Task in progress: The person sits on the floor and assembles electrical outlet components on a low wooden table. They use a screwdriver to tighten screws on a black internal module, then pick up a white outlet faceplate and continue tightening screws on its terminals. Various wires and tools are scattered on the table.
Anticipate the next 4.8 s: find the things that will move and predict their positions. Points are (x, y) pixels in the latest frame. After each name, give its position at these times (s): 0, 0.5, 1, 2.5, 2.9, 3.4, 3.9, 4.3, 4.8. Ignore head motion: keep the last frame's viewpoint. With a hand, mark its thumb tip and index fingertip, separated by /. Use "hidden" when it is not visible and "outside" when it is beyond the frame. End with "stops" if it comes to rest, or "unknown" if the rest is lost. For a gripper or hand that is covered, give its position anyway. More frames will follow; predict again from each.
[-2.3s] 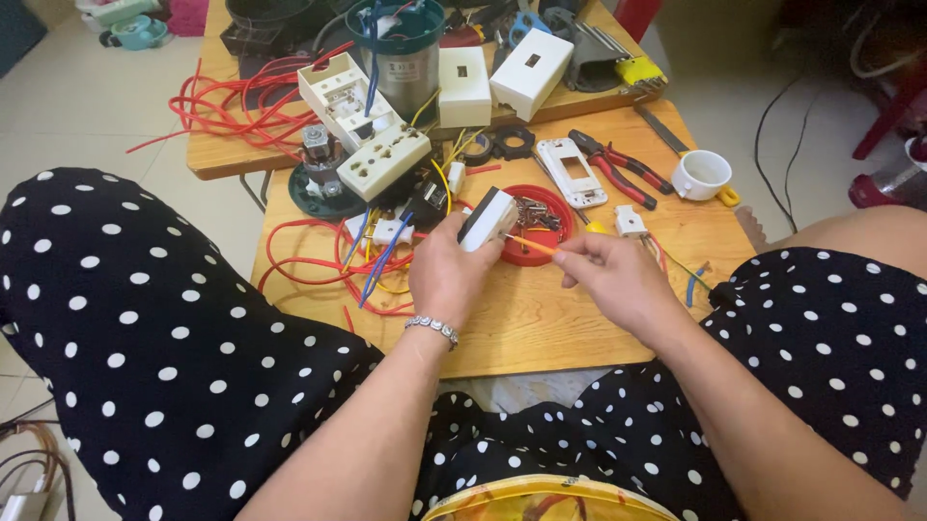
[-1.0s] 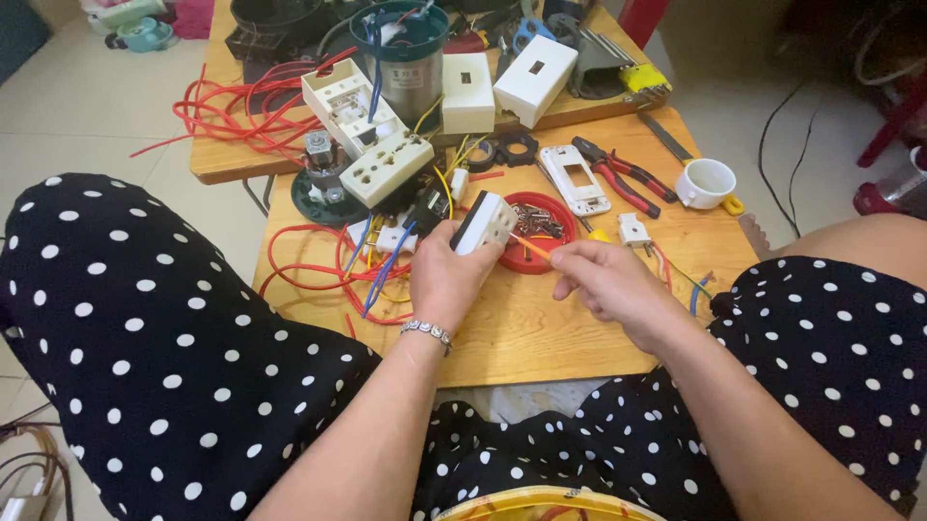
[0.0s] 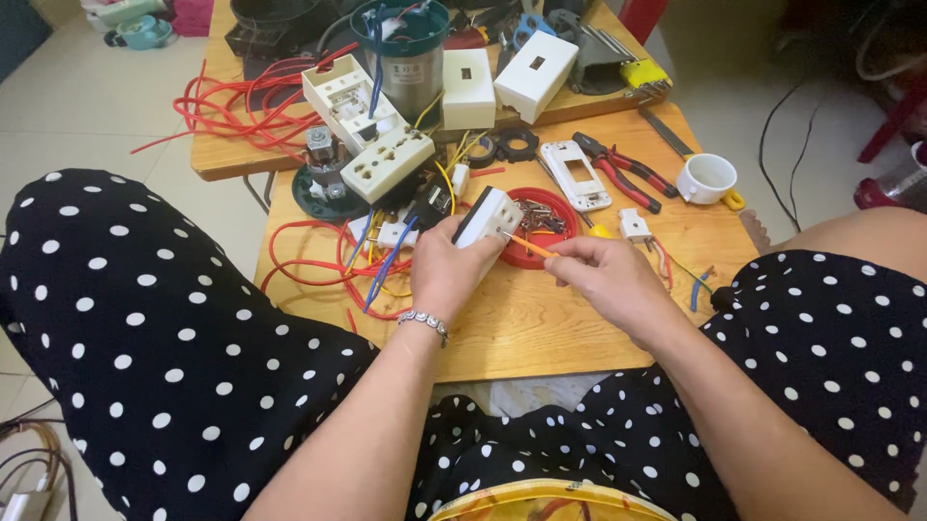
thin orange tester screwdriver: (552, 255) (554, 256) (551, 258) (552, 257) (554, 258) (555, 267) (554, 274) (553, 277) (560, 281)

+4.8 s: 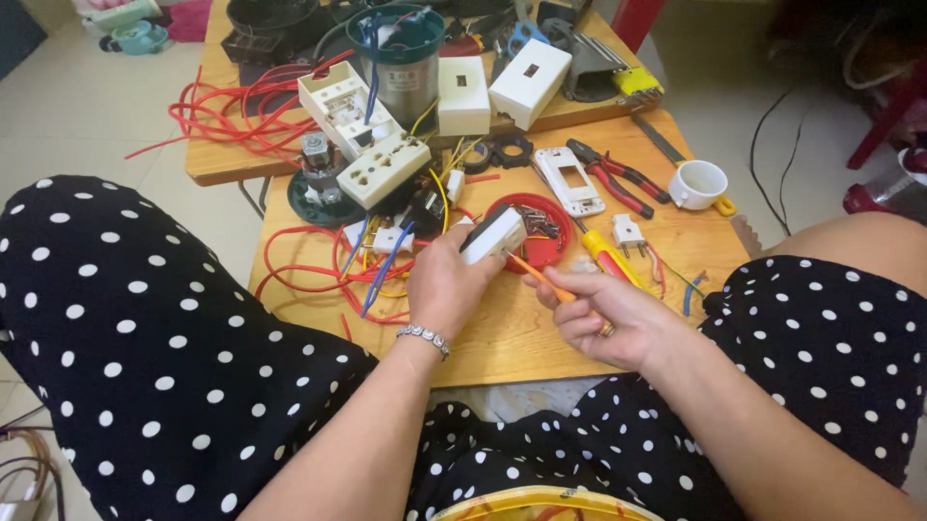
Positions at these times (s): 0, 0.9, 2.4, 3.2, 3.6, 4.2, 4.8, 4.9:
thin orange tester screwdriver: (555, 288) (549, 274) (555, 295) (558, 299) (555, 300) (552, 298) (552, 309) (555, 309)
right hand: (548, 274)/(544, 277) (543, 281)/(534, 273) (537, 274)/(528, 290) (530, 267)/(525, 285) (531, 264)/(523, 284) (516, 271)/(518, 282) (526, 274)/(518, 285) (525, 276)/(520, 285)

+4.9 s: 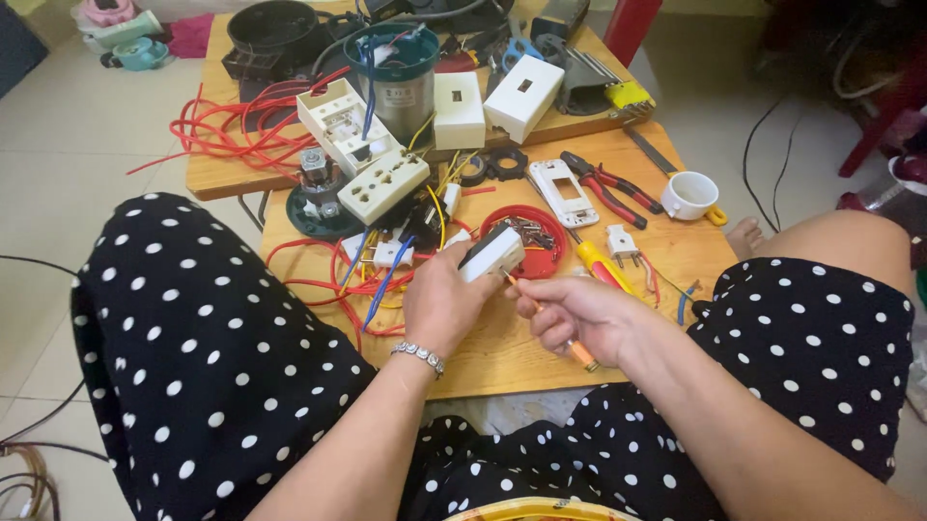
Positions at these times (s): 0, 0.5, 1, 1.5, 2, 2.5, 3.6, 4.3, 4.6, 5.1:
white three-socket outlet with black back: (491, 255) (493, 252) (495, 250) (487, 261) (476, 254) (479, 253) (495, 269) (515, 247) stops
thin orange tester screwdriver: (549, 317) (551, 319) (540, 286) (548, 321) (548, 302) (549, 289) (552, 295) (573, 284) stops
left hand: (497, 280)/(477, 251) (498, 282)/(476, 249) (500, 277)/(479, 247) (494, 286)/(476, 256) (486, 260)/(461, 246) (500, 252)/(475, 248) (510, 260)/(494, 260) (510, 256)/(481, 239) (512, 280)/(488, 239) (512, 265)/(492, 236)
right hand: (520, 285)/(515, 293) (521, 282)/(518, 292) (535, 288)/(527, 290) (520, 291)/(515, 293) (520, 271)/(518, 274) (529, 253)/(520, 255) (513, 257)/(519, 267) (544, 231)/(545, 250) (540, 227)/(545, 248) (536, 231)/(542, 250)

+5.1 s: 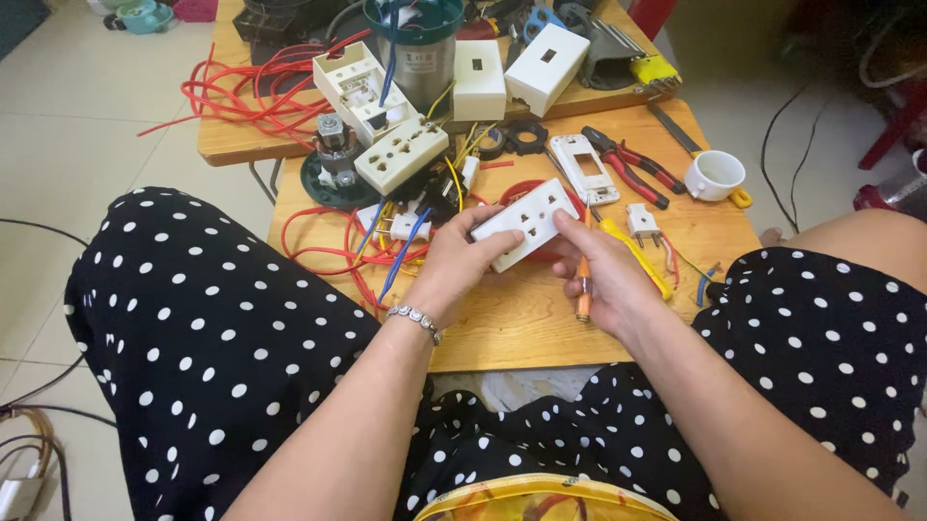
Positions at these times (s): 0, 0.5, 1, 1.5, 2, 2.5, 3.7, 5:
left hand: (527, 242)/(507, 213) (531, 240)/(508, 214) (530, 235)/(506, 218) (528, 233)/(504, 215) (528, 244)/(504, 215) (532, 238)/(513, 222) (520, 269)/(506, 217) (515, 262)/(496, 215)

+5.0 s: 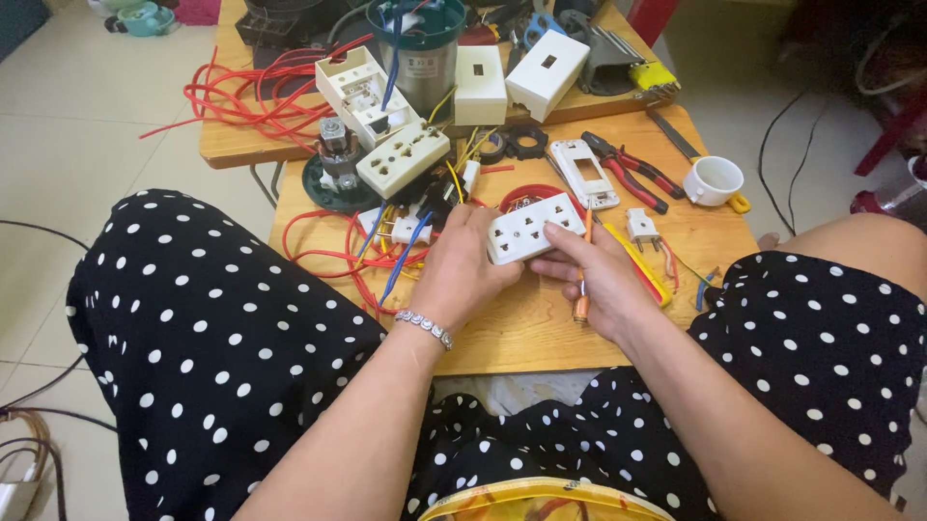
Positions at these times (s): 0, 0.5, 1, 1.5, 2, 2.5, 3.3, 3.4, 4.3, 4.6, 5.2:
white three-socket outlet with black back: (533, 229) (534, 229) (533, 230) (534, 228) (537, 225) (541, 225) (532, 222) (517, 209) (516, 214) stops
thin orange tester screwdriver: (585, 263) (585, 264) (584, 263) (584, 263) (588, 263) (589, 265) (587, 258) (585, 253) (560, 260) (561, 267) (560, 269)
left hand: (516, 267)/(497, 220) (517, 264)/(498, 219) (518, 266)/(498, 220) (517, 263)/(498, 218) (526, 264)/(496, 199) (520, 237)/(490, 241) (517, 230)/(507, 230) (504, 225)/(494, 224) (517, 244)/(495, 224) (518, 248)/(499, 226) (517, 252)/(499, 221)
right hand: (545, 224)/(559, 226) (546, 223)/(560, 225) (546, 224)/(561, 225) (545, 224)/(559, 225) (554, 222)/(566, 227) (560, 220)/(572, 230) (552, 221)/(561, 223) (555, 227)/(562, 218) (558, 271)/(548, 248) (562, 271)/(551, 253) (558, 274)/(558, 265)

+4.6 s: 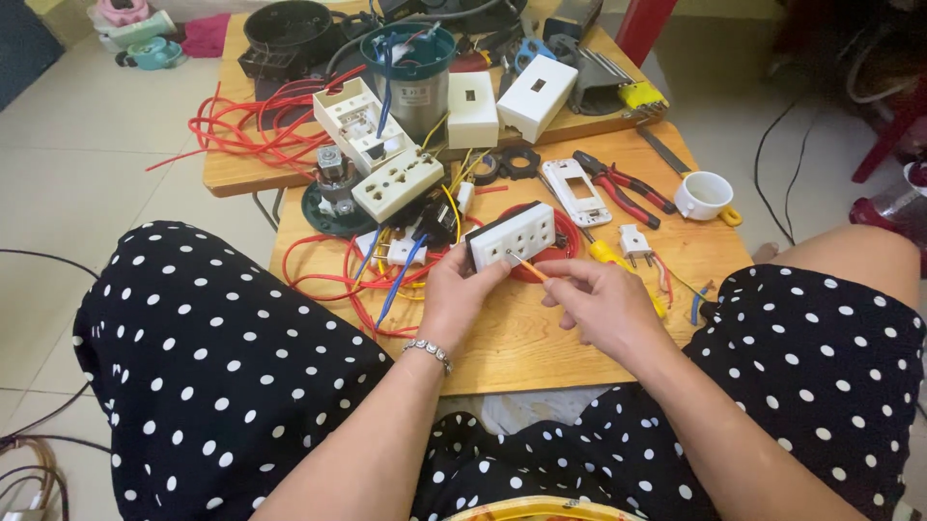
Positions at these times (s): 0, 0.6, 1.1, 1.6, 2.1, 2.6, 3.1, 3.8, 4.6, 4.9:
thin orange tester screwdriver: (553, 285) (554, 287) (554, 291) (553, 295) (557, 304) (553, 302) (557, 297) (559, 312) stops
right hand: (554, 289)/(544, 272) (551, 292)/(551, 283) (549, 300)/(545, 290) (544, 308)/(545, 287) (551, 280)/(536, 287) (550, 293)/(539, 291) (542, 304)/(545, 290) (549, 285)/(534, 292) stops

